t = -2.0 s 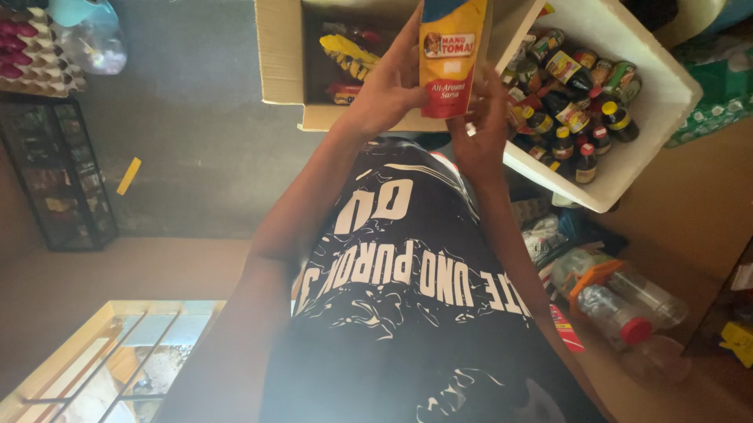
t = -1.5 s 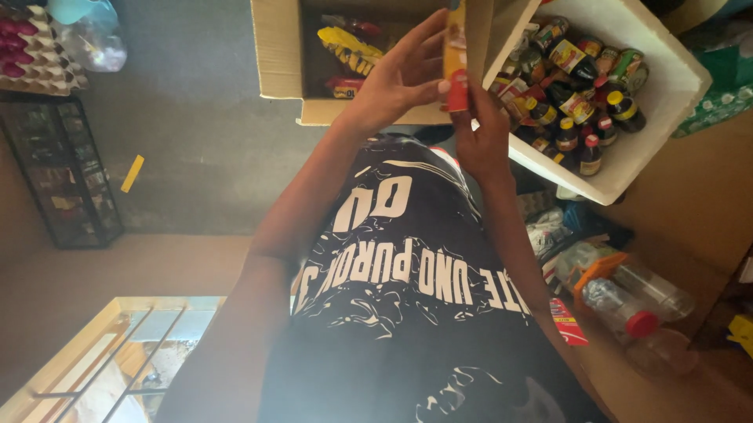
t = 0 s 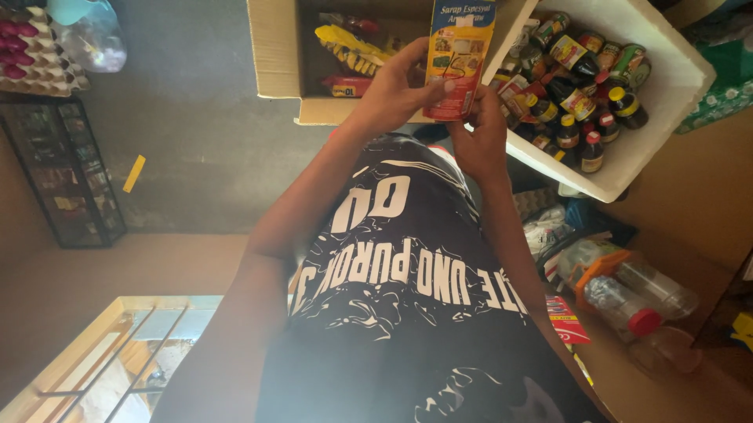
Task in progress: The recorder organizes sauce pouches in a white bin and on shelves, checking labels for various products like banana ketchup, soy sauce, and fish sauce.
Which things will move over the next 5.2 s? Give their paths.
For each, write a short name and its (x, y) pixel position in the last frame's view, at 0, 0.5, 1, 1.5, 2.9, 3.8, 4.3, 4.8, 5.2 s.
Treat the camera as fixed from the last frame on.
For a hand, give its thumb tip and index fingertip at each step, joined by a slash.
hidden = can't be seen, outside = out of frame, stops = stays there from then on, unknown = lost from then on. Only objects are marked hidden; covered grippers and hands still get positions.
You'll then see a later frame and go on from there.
yellow and red Mang Tomas sauce pouch: (458, 59) (459, 60) (463, 64) (474, 66) (472, 65) (441, 59) (455, 50) (508, 20) outside
left hand: (453, 88)/(451, 50) (451, 88)/(451, 50) (443, 92)/(449, 47) (450, 93)/(456, 39) (455, 77)/(456, 40) (438, 56)/(449, 60) (450, 48)/(458, 44) (510, 88)/(510, 24) outside
right hand: (444, 110)/(458, 91) (443, 111)/(457, 95) (442, 114)/(458, 96) (455, 115)/(475, 90) (458, 114)/(475, 88) (478, 105)/(479, 91) (471, 118)/(486, 95) (498, 92)/(510, 71) (630, 7)/outside

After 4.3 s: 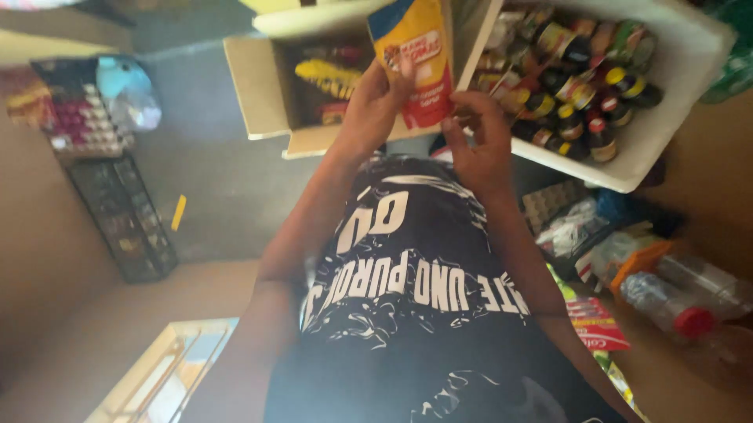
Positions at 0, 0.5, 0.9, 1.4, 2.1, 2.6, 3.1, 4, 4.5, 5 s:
yellow and red Mang Tomas sauce pouch: (415, 62) (458, 25) outside hidden hidden hidden hidden hidden hidden hidden
left hand: (407, 63)/(419, 55) (471, 89)/(458, 30) outside unknown
right hand: (445, 122)/(454, 99) (466, 93)/(476, 70) outside unknown

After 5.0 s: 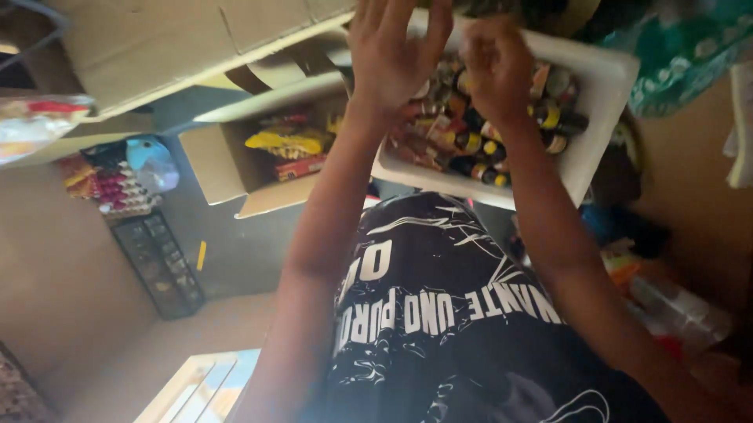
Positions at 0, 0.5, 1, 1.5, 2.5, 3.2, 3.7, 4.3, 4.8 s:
red and yellow Datu Puti soy sauce pouch: hidden (465, 110) (457, 116) (458, 117) (460, 119) (391, 139) (350, 154) (341, 159) (342, 158)
left hand: (439, 1)/outside (447, 109)/(445, 105) (449, 125)/(453, 114) (443, 115)/(444, 112) (459, 114)/(449, 93) (376, 125)/(381, 115) (320, 144)/(335, 137) (298, 149)/(324, 140) (298, 147)/(325, 137)
right hand: (468, 42)/(471, 32) (470, 122)/(468, 118) (447, 138)/(451, 118) (450, 129)/(443, 120) (465, 126)/(473, 116) (417, 184)/(418, 181) (376, 189)/(375, 167) (370, 190)/(369, 173) (371, 183)/(369, 172)

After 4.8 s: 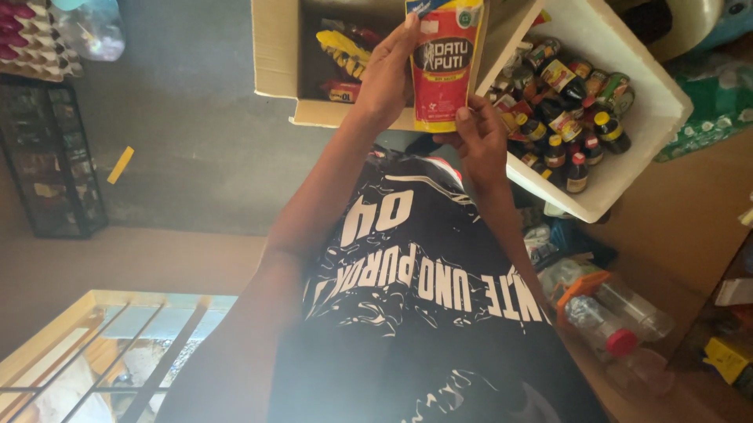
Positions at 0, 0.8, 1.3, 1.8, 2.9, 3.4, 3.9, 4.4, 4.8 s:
red and yellow Datu Puti soy sauce pouch: (445, 63) (437, 68) (432, 68) (433, 66) (433, 70) (427, 56) (430, 59) (426, 61) (435, 68)
left hand: (407, 23)/(438, 29) (404, 29)/(428, 32) (397, 26)/(424, 28) (401, 29)/(424, 35) (411, 27)/(424, 26) (405, 18)/(425, 11) (395, 22)/(433, 25) (389, 27)/(438, 30) (408, 34)/(450, 42)
right hand: (463, 107)/(457, 96) (455, 112)/(451, 100) (450, 110)/(445, 97) (452, 110)/(447, 96) (448, 135)/(458, 91) (424, 137)/(452, 101) (449, 118)/(456, 98) (424, 122)/(458, 89) (429, 120)/(456, 99)

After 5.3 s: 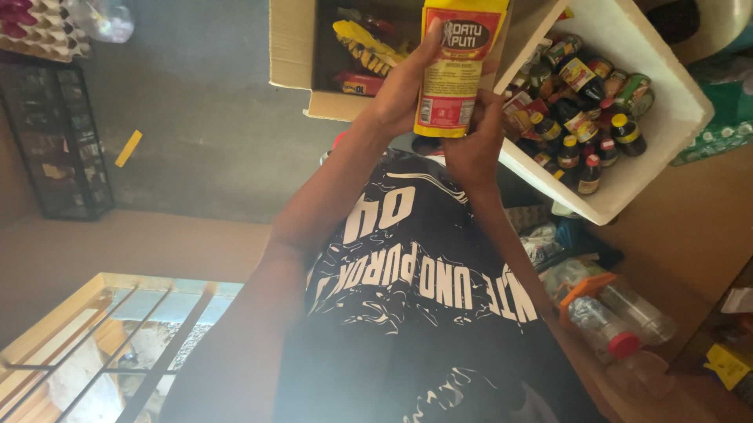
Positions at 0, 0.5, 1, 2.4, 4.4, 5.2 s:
red and yellow Datu Puti soy sauce pouch: (455, 66) (448, 49) (525, 63) hidden hidden hidden
left hand: (429, 30)/(483, 37) (416, 24)/outside (510, 82)/outside unknown
right hand: (433, 118)/(471, 90) (430, 128)/(476, 71) (463, 115)/(481, 77) unknown

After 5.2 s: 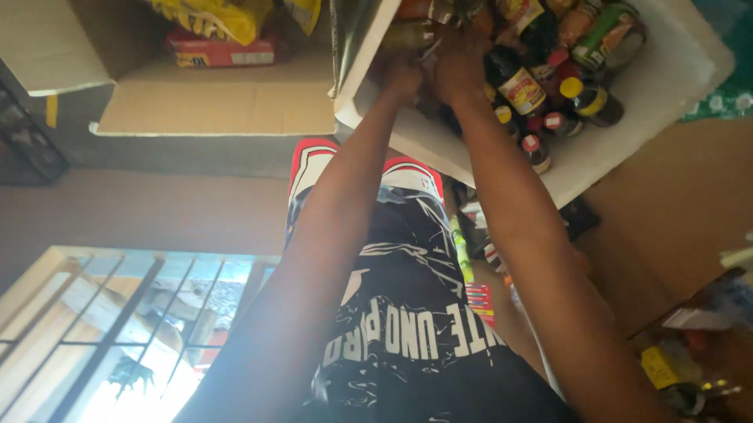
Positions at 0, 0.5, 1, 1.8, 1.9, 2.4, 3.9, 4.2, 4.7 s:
white and red Silver Swan soy sauce pouch: hidden hidden (402, 105) (230, 137) (224, 160) (172, 176) (133, 237) (115, 249) (145, 246)
left hand: (422, 63)/(423, 54) (439, 60)/(444, 58) (418, 108)/(422, 87) (171, 147)/(197, 80) (123, 143)/(170, 93) (12, 178)/(133, 139) outside/(44, 164) outside/(24, 187) outside/(43, 190)
right hand: (435, 60)/(437, 35) (423, 73)/(421, 56) (389, 174)/(387, 168) (302, 212)/(307, 174) (301, 212)/(300, 183) (293, 219)/(295, 190) (254, 261)/(251, 237) (242, 278)/(237, 240) (269, 262)/(258, 244)

